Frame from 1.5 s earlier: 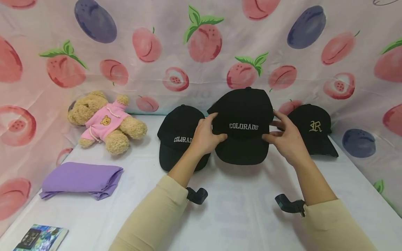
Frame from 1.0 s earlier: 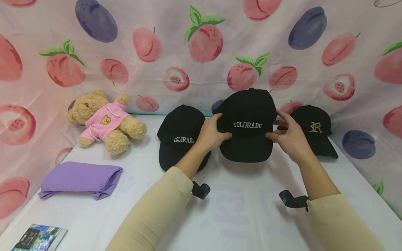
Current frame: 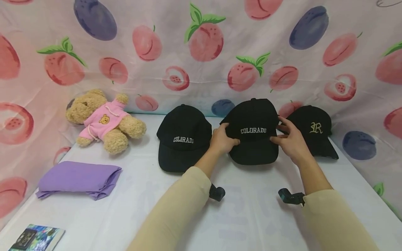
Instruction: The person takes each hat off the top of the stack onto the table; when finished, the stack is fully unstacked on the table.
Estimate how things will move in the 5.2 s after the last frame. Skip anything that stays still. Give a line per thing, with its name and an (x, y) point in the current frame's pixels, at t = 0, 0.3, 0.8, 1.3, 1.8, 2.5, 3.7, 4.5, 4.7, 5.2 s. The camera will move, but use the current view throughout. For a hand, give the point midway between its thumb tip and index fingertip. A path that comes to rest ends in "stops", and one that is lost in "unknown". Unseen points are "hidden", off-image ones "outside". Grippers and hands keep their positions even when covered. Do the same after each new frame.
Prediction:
black COLORADO cap: (252, 130) (254, 133) (255, 136) (259, 132) (259, 131) (260, 127) stops
left hand: (234, 131) (236, 134) (238, 135) (243, 135) (246, 139) (252, 144) (241, 151) (231, 146) (229, 144) (224, 138)
right hand: (274, 127) (271, 130) (267, 133) (274, 131) (275, 131) unknown

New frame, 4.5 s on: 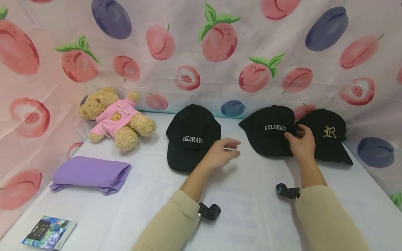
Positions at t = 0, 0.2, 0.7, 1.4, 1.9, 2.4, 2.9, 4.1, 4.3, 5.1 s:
left hand: (241, 148) (239, 145) (234, 140) (227, 135) (219, 129) (209, 126) (197, 122) (178, 138) stops
right hand: (294, 128) (292, 127) (283, 126) (258, 124) (239, 124) (229, 128) (225, 130) (215, 139) stops

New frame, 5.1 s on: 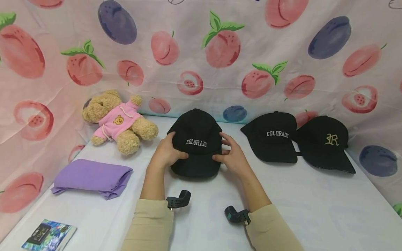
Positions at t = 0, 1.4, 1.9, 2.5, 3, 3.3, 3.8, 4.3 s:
black COLORADO cap: (197, 142) (212, 132) (218, 131) (224, 129) (233, 129) (236, 129) (238, 131) (233, 131)
left hand: (181, 143) (197, 133) (202, 130) (209, 128) (218, 128) (222, 128) (225, 130) (219, 131)
right hand: (217, 144) (233, 135) (237, 134) (242, 132) (251, 133) (254, 132) (257, 133) (251, 133)

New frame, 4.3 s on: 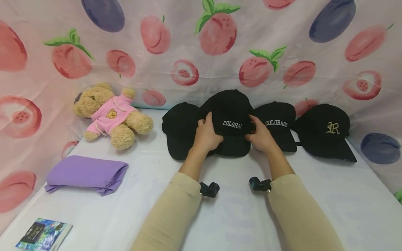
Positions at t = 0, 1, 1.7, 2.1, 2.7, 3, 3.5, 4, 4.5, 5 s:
left hand: (217, 123) (222, 122) (220, 125) (218, 123) (215, 118) (210, 118) (194, 114) (172, 122) (168, 131) (165, 134)
right hand: (249, 125) (255, 123) (250, 124) (252, 116) (242, 109) (234, 110) (224, 113) (206, 122) (200, 129) (201, 131)

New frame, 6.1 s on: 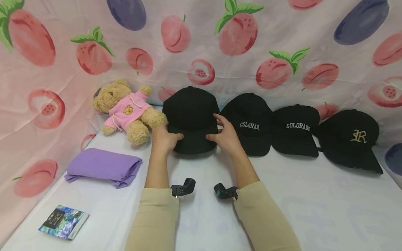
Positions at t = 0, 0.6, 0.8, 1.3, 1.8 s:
plain black cap: (191, 121) (199, 120) (201, 121) stops
left hand: (176, 128) (185, 127) (187, 128) stops

